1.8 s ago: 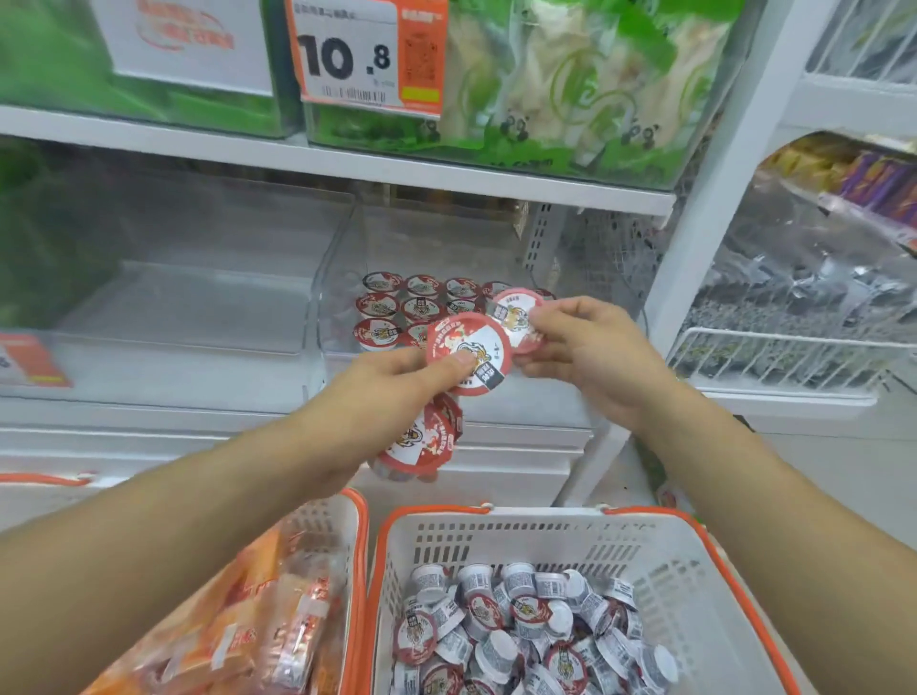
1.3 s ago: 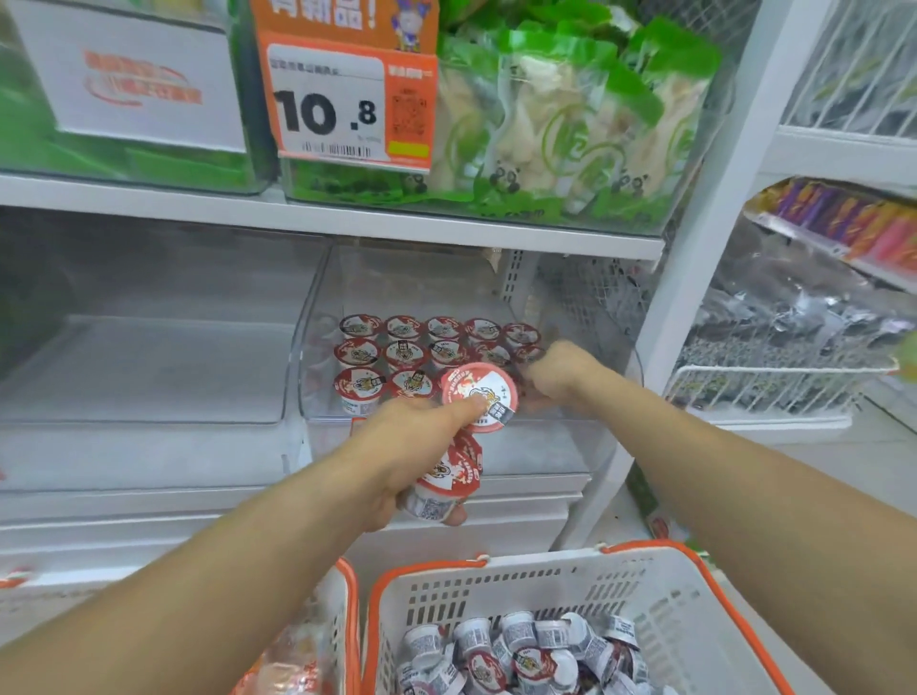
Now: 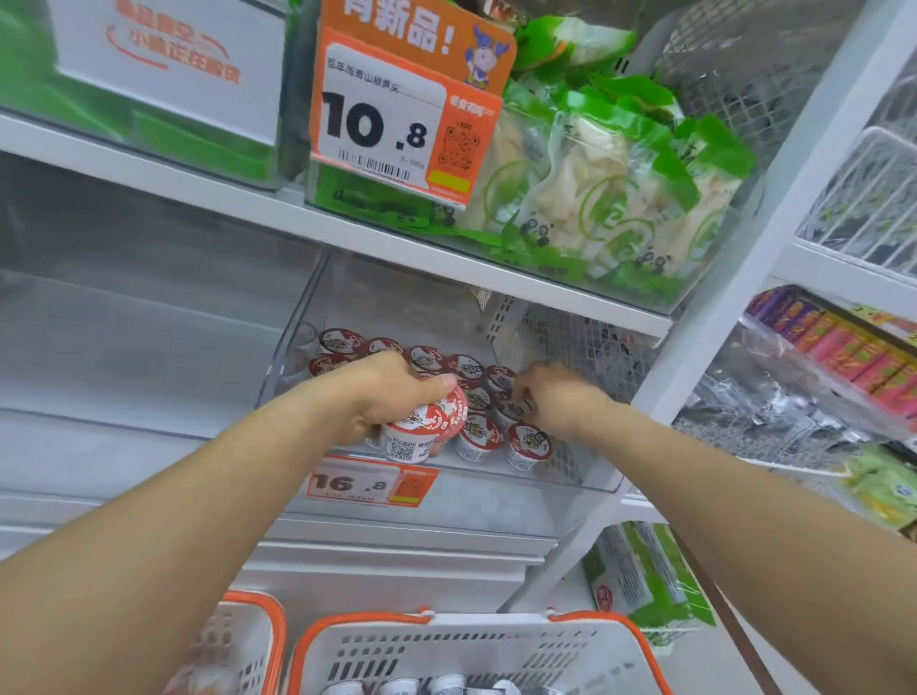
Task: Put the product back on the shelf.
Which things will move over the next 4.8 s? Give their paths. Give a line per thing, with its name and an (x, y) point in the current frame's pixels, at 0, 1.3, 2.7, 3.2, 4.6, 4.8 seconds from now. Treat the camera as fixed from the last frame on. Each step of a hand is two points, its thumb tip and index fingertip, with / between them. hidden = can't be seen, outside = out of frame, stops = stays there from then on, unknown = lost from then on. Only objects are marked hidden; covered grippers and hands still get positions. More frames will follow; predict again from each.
small white cup with red lid: (443, 411) (435, 457) (405, 449) stops
small white cup with red lid: (411, 431) (392, 455) (346, 436) stops
left hand: (462, 378)/(434, 407) (372, 464)/(360, 440) (400, 390)/(390, 379) outside outside outside
right hand: (527, 414)/(519, 402) (433, 464)/(449, 462) (468, 405)/(471, 404) outside outside outside

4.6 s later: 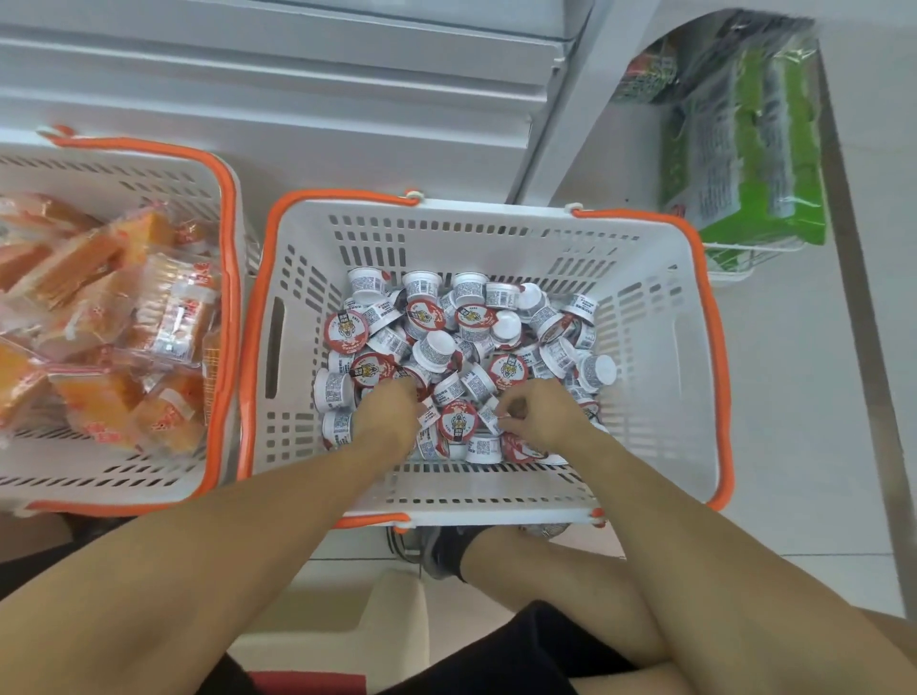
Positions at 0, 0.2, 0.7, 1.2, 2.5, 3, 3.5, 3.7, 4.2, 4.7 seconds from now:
small white cup with red lid: (426, 417) (425, 416) (437, 299) hidden outside outside outside outside outside outside
small white cup with red lid: hidden (486, 411) (462, 253) outside outside outside outside outside outside outside
left hand: (412, 405)/(409, 413) (411, 402)/(400, 412) (443, 298)/(442, 279) unknown
right hand: (502, 422)/(497, 417) (488, 416)/(497, 391) (480, 262)/(476, 245) unknown

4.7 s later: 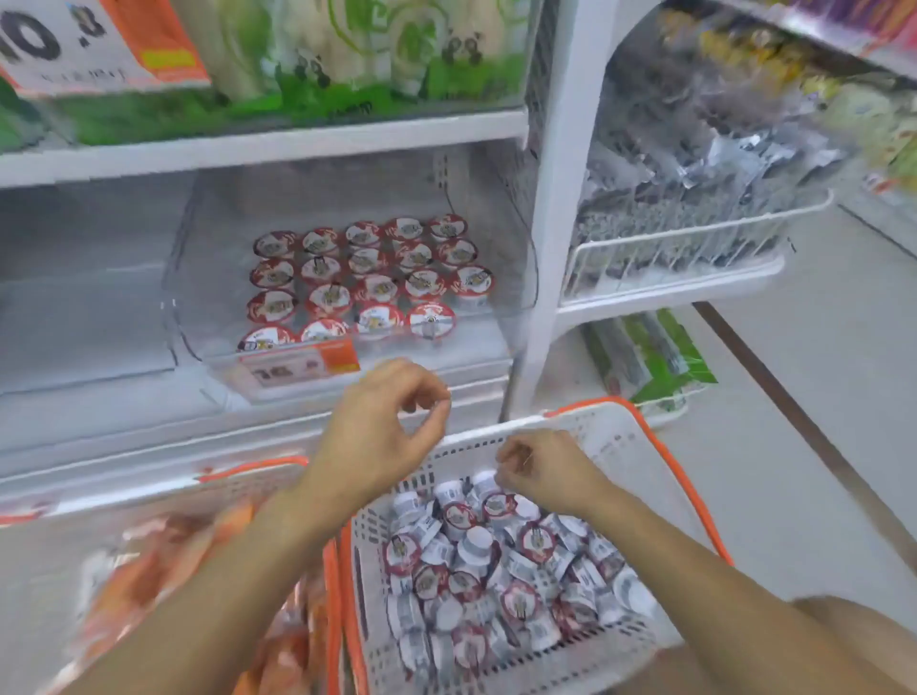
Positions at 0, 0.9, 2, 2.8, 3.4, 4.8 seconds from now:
small white cup with red lid: hidden hidden hidden (485, 530) (456, 280) (473, 317)
small white cup with red lid: hidden hidden (464, 574) (450, 547) (347, 414) (300, 385)
small white cup with red lid: hidden hidden (440, 614) (429, 595) (295, 473) (251, 442)
left hand: (444, 402)/(442, 403) (474, 584)/(472, 559) (459, 557)/(469, 560) (442, 537)/(452, 539) (329, 402)/(369, 402) (278, 354)/(317, 368)
right hand: (500, 477)/(502, 468) (545, 648)/(544, 623) (458, 599)/(456, 565) (483, 544)/(495, 525) (434, 306)/(449, 258) (344, 261)/(356, 271)

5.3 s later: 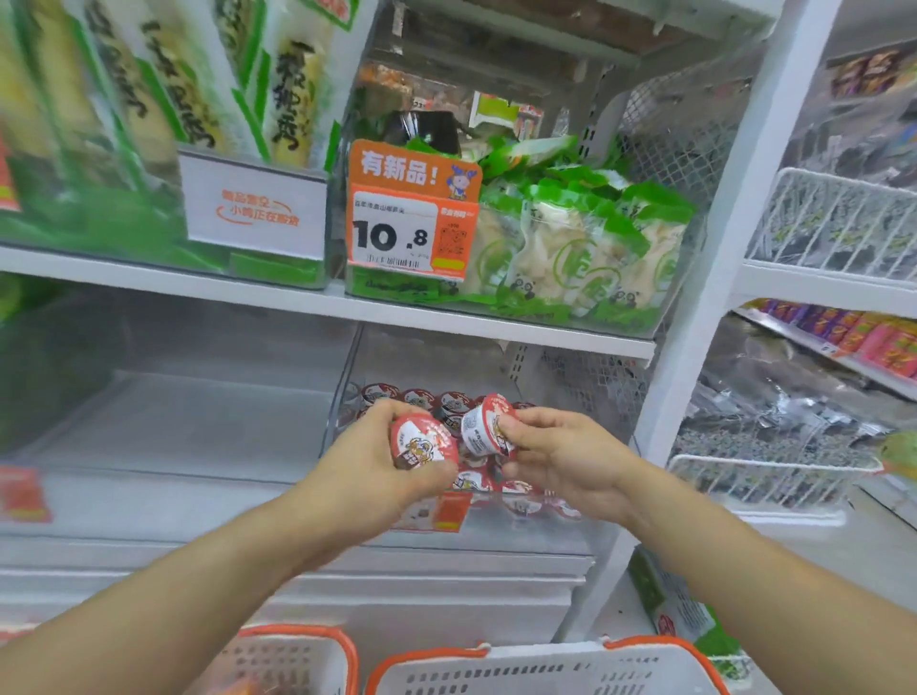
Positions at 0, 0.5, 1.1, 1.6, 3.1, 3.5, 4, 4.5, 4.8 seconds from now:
small white cup with red lid: (487, 426) (462, 398) (465, 394) (412, 390) (417, 388) stops
small white cup with red lid: (423, 444) (428, 395) (417, 391) (379, 387) stops
left hand: (456, 482)/(433, 429) (457, 410)/(421, 387) (428, 398)/(410, 372) (351, 430)/(358, 403) (346, 422)/(337, 415) (346, 422)/(336, 417) (344, 428)/(331, 423) outside outside
right hand: (494, 427)/(491, 428) (469, 402)/(470, 406) (458, 411)/(467, 394) (422, 404)/(397, 375) (413, 401)/(418, 379) (389, 389)/(378, 375) (432, 421)/(426, 408) outside outside

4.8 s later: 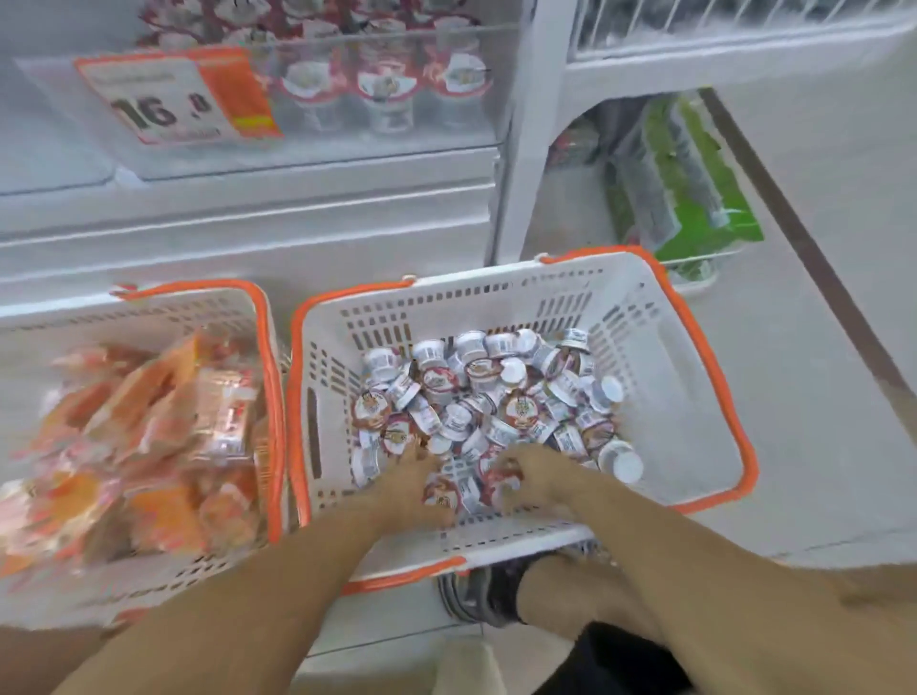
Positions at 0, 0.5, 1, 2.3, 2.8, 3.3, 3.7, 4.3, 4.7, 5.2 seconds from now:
small white cup with red lid: hidden hidden (547, 454) (563, 420) (554, 463) (537, 437) (451, 323) outside outside outside
small white cup with red lid: hidden (501, 466) (501, 466) (534, 472) (529, 487) (515, 473) (393, 331) (137, 10) outside outside
small white cup with red lid: hidden hidden (439, 467) (501, 477) (492, 479) (483, 480) (333, 383) outside outside outside
left hand: (455, 511)/(444, 456) (417, 476)/(427, 447) (448, 484)/(438, 464) (522, 461)/(493, 458) (534, 477)/(518, 468) (514, 461)/(499, 467) (377, 327)/(385, 347) outside/(146, 36) outside outside
right hand: (502, 501)/(496, 479) (504, 462)/(507, 448) (547, 446)/(548, 432) (569, 409)/(571, 409) (555, 448)/(551, 445) (525, 441)/(519, 429) (445, 316)/(443, 311) outside outside outside

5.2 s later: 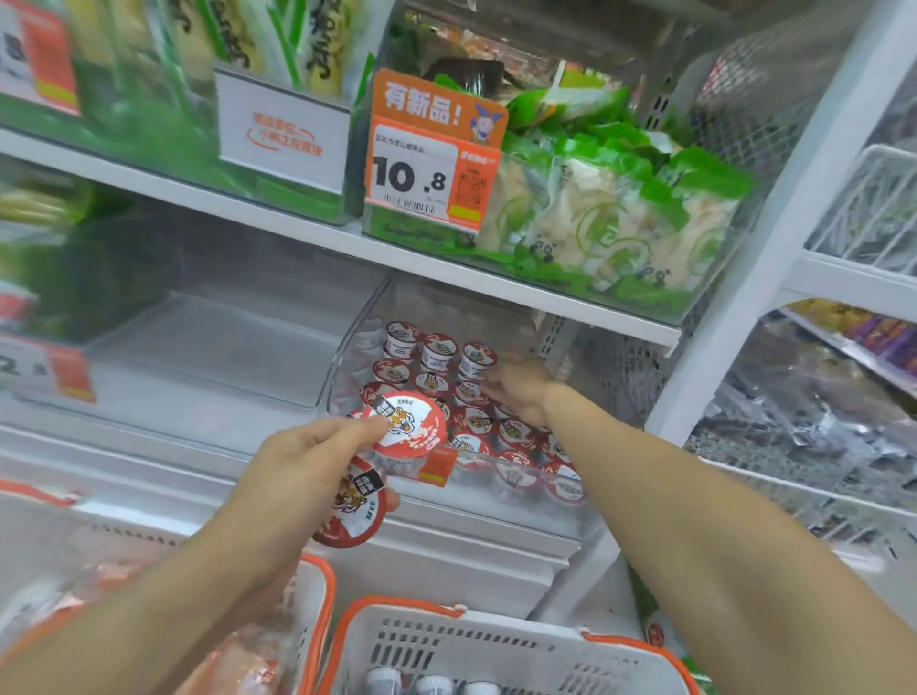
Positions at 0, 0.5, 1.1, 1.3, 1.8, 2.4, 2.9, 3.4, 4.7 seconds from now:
small white cup with red lid: (405, 426) (491, 385) (512, 368) (511, 369) (511, 370) (511, 370) (511, 370) hidden hidden
small white cup with red lid: (348, 503) (418, 451) (414, 375) (419, 371) (525, 370) (539, 379) (541, 380) hidden hidden
left hand: (388, 423)/(406, 439) (455, 376)/(449, 392) (446, 377)/(442, 371) (439, 374)/(443, 371) (476, 436)/(453, 420) (457, 441)/(447, 437) (507, 463)/(499, 458) outside outside
right hand: (485, 378)/(488, 363) (488, 386)/(485, 388) (525, 354)/(541, 369) (491, 371)/(488, 347) (510, 389)/(533, 359) (547, 388)/(554, 378) (539, 455)/(533, 445) outside outside

